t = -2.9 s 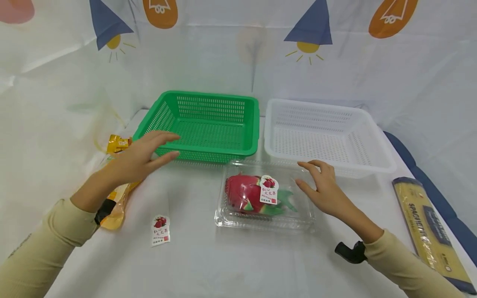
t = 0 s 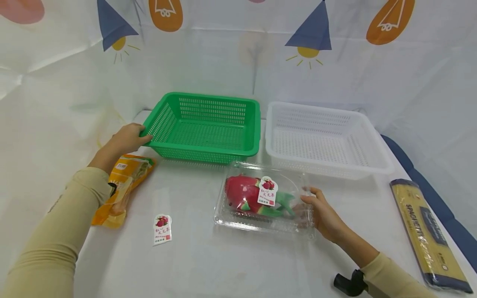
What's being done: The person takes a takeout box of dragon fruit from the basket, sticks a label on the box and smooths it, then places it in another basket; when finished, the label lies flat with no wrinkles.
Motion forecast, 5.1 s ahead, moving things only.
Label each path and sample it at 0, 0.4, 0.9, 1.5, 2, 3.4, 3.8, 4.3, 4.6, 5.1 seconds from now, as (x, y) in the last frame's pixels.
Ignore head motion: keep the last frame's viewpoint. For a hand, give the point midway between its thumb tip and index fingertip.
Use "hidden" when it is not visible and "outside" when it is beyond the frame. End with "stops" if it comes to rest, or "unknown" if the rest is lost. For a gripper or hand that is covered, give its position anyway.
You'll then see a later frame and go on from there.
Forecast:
clear takeout box of dragon fruit: (265, 199) (258, 205) (248, 209) (237, 211) (229, 210) (220, 195) (217, 191) (213, 183) (211, 174) (208, 163)
right hand: (305, 194) (299, 198) (288, 199) (275, 199) (266, 197) (259, 182) (258, 177) (255, 169) (254, 163) (252, 152)

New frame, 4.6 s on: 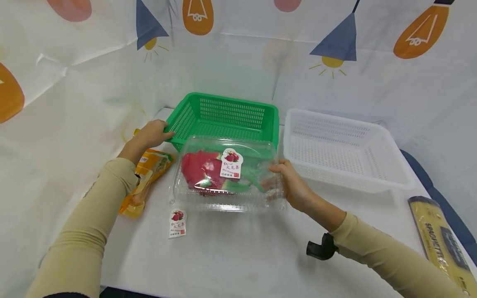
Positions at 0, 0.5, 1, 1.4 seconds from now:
clear takeout box of dragon fruit: (230, 173) (228, 163) (227, 152) hidden
right hand: (272, 166) (272, 155) (270, 145) unknown

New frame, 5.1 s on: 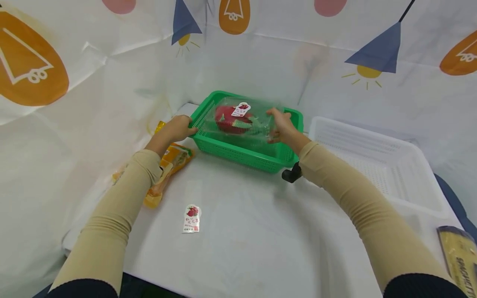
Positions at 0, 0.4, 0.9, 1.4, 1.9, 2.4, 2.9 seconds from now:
clear takeout box of dragon fruit: (243, 119) (242, 122) (241, 125) (243, 127) (247, 130) (249, 131) hidden
right hand: (281, 111) (279, 112) (278, 113) (276, 116) (275, 124) (278, 128) unknown

